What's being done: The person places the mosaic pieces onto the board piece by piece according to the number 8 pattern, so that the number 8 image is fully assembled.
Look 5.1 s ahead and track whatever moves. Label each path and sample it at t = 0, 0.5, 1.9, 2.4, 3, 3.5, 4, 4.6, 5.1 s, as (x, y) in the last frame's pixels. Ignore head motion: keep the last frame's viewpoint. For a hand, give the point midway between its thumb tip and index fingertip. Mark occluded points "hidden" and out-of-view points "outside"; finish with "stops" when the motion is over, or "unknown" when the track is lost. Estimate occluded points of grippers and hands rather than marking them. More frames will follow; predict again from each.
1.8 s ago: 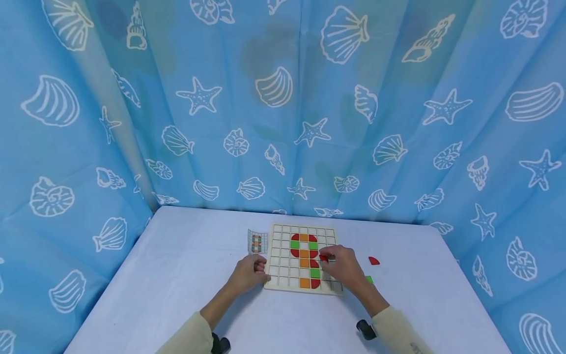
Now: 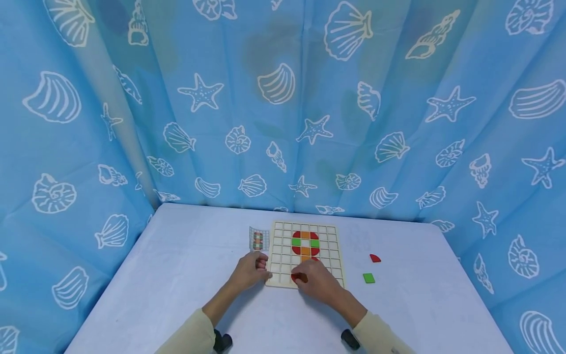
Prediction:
green square mosaic piece: (369, 278) (369, 278) (367, 276) (358, 271) (318, 261) (299, 268) stops
right hand: (295, 273) (316, 265) (363, 269) (355, 265) (317, 256) (298, 262) (295, 264) (296, 261) (356, 246)

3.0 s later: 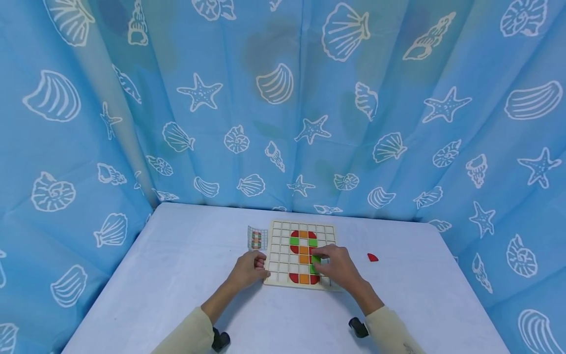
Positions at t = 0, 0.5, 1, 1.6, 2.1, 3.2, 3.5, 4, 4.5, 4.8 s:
green square mosaic piece: (316, 260) (297, 267) stops
red quarter-circle mosaic piece: (372, 258) (372, 258) (372, 258) (372, 258) hidden (366, 256) (360, 251) (323, 243) (296, 253) (294, 256)
right hand: (315, 255) (297, 261) (293, 263) (294, 260) (354, 246) (364, 253) (358, 248) (323, 240) (296, 251) (294, 253)

